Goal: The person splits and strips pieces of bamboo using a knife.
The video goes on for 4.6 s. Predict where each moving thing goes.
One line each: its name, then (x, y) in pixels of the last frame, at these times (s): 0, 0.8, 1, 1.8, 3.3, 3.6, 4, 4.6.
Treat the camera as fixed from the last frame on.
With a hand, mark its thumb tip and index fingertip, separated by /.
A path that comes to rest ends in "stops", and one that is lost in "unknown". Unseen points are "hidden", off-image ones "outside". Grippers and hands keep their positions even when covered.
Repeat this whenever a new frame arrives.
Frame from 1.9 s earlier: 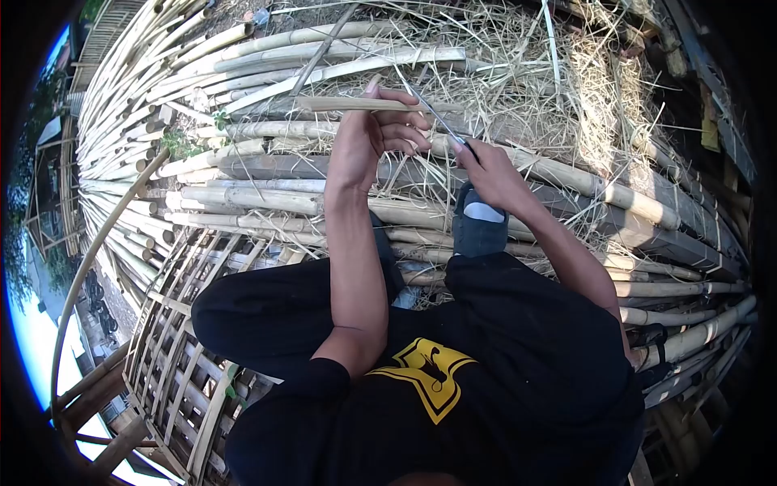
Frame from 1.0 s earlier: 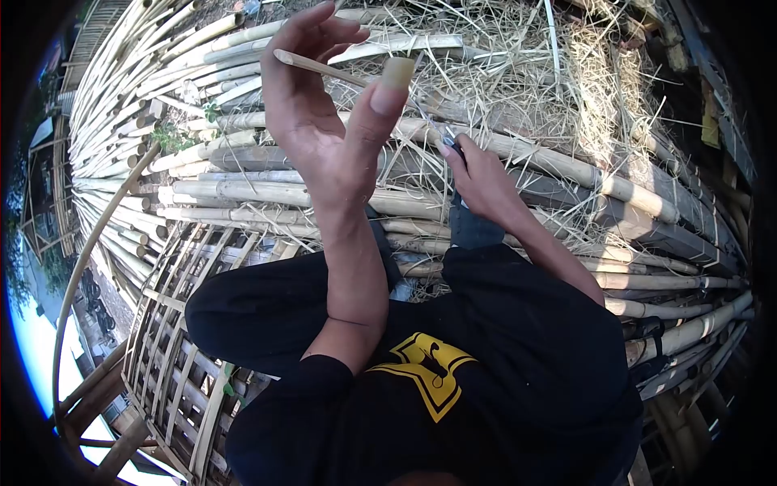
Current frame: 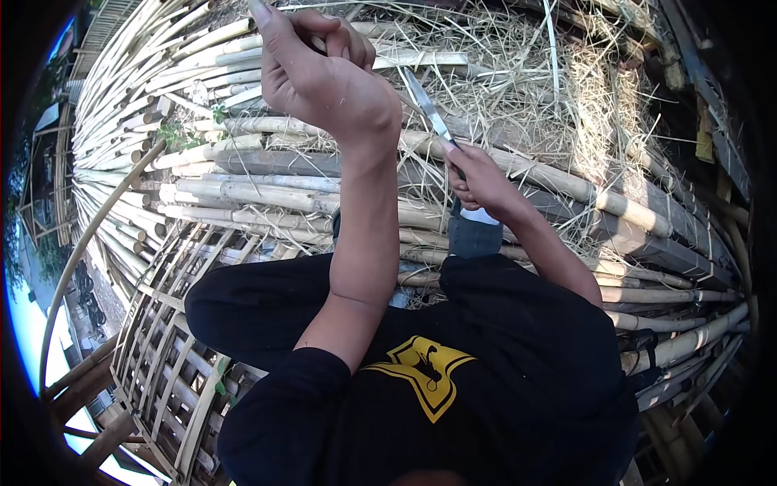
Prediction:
black-handled knife: (436, 122) (547, 94) (442, 132) (453, 114) (451, 143) (503, 77) (447, 131) (481, 124)
flat bamboo strip: (402, 97) (348, 49) hidden hidden (406, 112) (407, 110) (408, 108) (405, 117)
left hand: (254, 22)/(326, 30) (261, 30)/(345, 35) (262, 30)/(340, 42) (245, 28)/(315, 30) (256, 49)/(330, 54) (256, 44)/(325, 48) (259, 44)/(329, 54) (249, 55)/(319, 68)
right hand: (447, 148)/(445, 168) (503, 126)/(485, 134) (451, 152)/(459, 162) (454, 144)/(451, 161) (455, 167)/(470, 169) (500, 109)/(487, 134) (461, 151)/(465, 177) (486, 151)/(490, 169)

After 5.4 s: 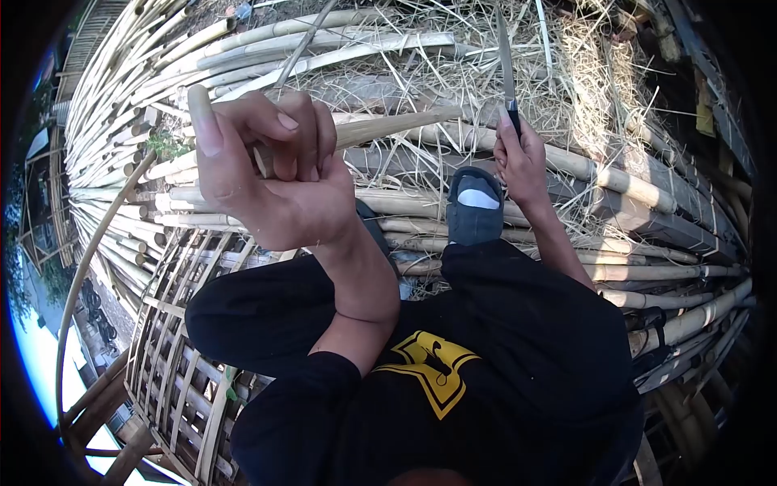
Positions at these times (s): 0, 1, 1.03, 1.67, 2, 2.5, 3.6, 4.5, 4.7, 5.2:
black-handled knife: (509, 87) (493, 93) (494, 92) (545, 90) (508, 83) (535, 90) (481, 99) (513, 74) (448, 132) (463, 111)
flat bamboo strip: (370, 129) (390, 115) (391, 116) (411, 111) (415, 110) (401, 108) (427, 113) (406, 115) stops
left hand: (187, 140)/(273, 140) (273, 49)/(343, 87) (257, 58)/(335, 87) (258, 61)/(338, 85) (263, 58)/(340, 80) (253, 63)/(325, 79) (288, 58)/(359, 70) (265, 73)/(324, 93) (264, 77)/(327, 93) (260, 78)/(327, 95)
right hand: (503, 119)/(498, 137) (494, 128)/(489, 140) (497, 128)/(491, 138) (495, 131)/(492, 128) (488, 122)/(486, 137) (511, 127)/(496, 135) (491, 131)/(486, 148) (507, 110)/(494, 120) (460, 148)/(466, 152) (472, 131)/(477, 140)

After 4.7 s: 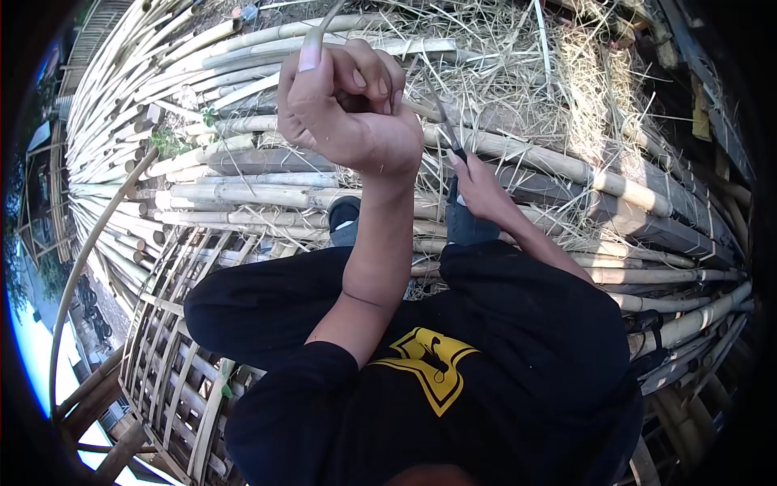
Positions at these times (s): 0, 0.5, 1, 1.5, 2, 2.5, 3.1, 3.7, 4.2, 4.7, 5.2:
black-handled knife: (449, 134) (464, 114) (517, 78) (589, 77) (455, 133) (466, 114) (562, 76) (518, 72) (467, 73) (456, 78) (458, 69)
flat bamboo strip: (416, 109) (415, 108) (409, 109) (433, 116) (404, 107) (378, 111) (463, 81) (493, 101) (453, 110) stops
left hand: (283, 66)/(341, 85) (279, 67)/(340, 87) (272, 73)/(332, 94) (298, 81)/(363, 100) (266, 70)/(322, 88) (166, 171)/(224, 218) (202, 143)/(259, 172) (469, 133)/(471, 130) (457, 113)/(465, 133) (453, 114)/(457, 135) (457, 106)/(457, 131)
right hand: (461, 149)/(466, 154) (472, 133)/(477, 142) (517, 110)/(497, 121) (574, 118)/(536, 111) (470, 152)/(479, 164) (488, 96)/(440, 106) (570, 68)/(537, 49) (528, 72)/(523, 96) (485, 96)/(501, 98) (474, 88)/(496, 97) (483, 71)/(496, 72)

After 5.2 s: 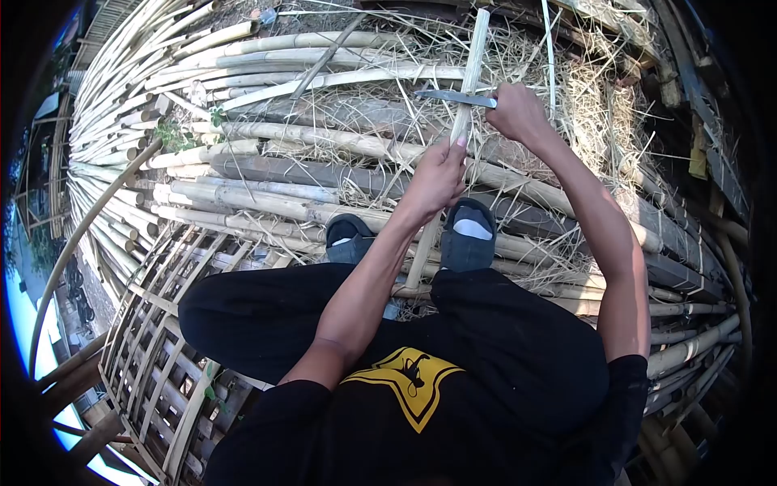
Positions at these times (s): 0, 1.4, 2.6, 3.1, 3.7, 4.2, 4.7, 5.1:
black-handled knife: (467, 100) (454, 98) (364, 82) (412, 99) (413, 97) (413, 94) (411, 93) (421, 100)
flat bamboo strip: (458, 140) (443, 142) (363, 156) (406, 157) (402, 156) (389, 152) (395, 151) (408, 161)
left hand: (465, 138)/(462, 162) (449, 144)/(449, 166) (365, 137)/(381, 160) (412, 144)/(418, 163) (409, 144)/(414, 164) (397, 144)/(406, 164) (405, 143)/(409, 165) (417, 148)/(420, 167)
right hand: (491, 104)/(503, 106) (472, 104)/(475, 101) (384, 100)/(416, 89) (429, 102)/(444, 95) (435, 97)/(449, 92) (443, 101)/(456, 96) (434, 97)/(448, 94) (441, 92)/(456, 89)

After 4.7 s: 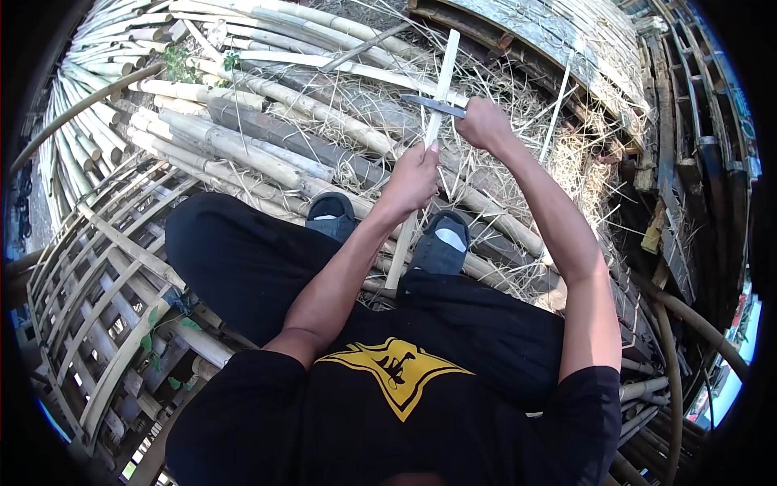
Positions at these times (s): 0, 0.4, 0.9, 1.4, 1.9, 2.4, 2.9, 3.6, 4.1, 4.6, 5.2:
black-handled knife: (446, 108) (449, 117) (448, 104) (443, 98) (442, 96) (450, 111) (448, 116) (452, 111) (467, 114) (458, 122) (452, 124)
left hand: (440, 145)/(436, 163) (445, 153)/(443, 169) (446, 148)/(447, 165) (429, 134)/(433, 151) (431, 140)/(434, 152) (436, 145)/(436, 159) (443, 153)/(440, 166) (448, 150)/(449, 166) (440, 152)/(438, 171) (437, 164)/(433, 179) (438, 169)/(434, 190)
right hand: (464, 118)/(474, 121) (469, 117)/(480, 119) (467, 113)/(475, 111) (468, 83)/(470, 93) (460, 101)/(467, 104) (474, 121)/(482, 120) (466, 115)/(472, 121) (462, 100)/(479, 105) (483, 127)/(494, 149) (478, 135)/(487, 155) (470, 138)/(481, 157)

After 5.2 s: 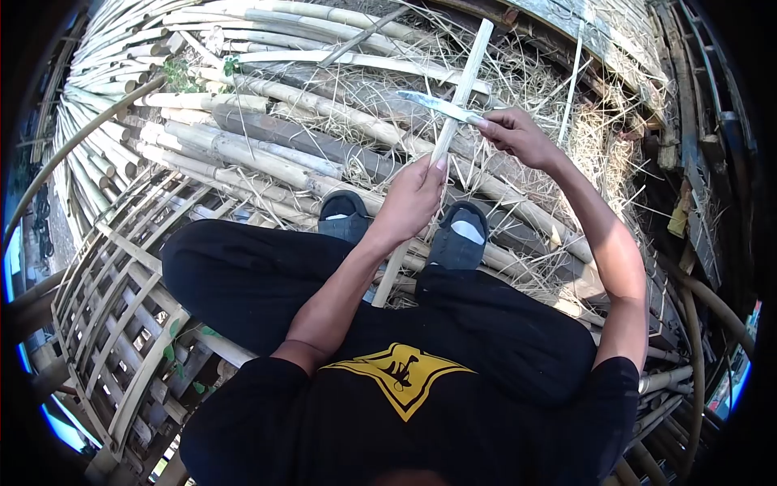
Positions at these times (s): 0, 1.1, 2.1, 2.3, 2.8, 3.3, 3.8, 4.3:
black-handled knife: (455, 112) (452, 112) (415, 157) (420, 143) (456, 125) (435, 157) (440, 165) (434, 148)
flat bamboo strip: (439, 156) (433, 154) (409, 215) (408, 185) (401, 150) (398, 120) (408, 127) (402, 125)
left hand: (443, 163)/(441, 185) (442, 157)/(437, 176) (440, 184)/(455, 183) (407, 124)/(421, 140) (307, 128)/(351, 156) (328, 91)/(378, 102) (358, 83)/(383, 119) (357, 86)/(394, 118)
right hand: (477, 125)/(491, 146) (473, 121)/(491, 139) (430, 183)/(424, 155) (425, 168)/(428, 153) (454, 153)/(460, 153) (439, 168)/(443, 175) (440, 178)/(448, 181) (440, 167)/(443, 169)

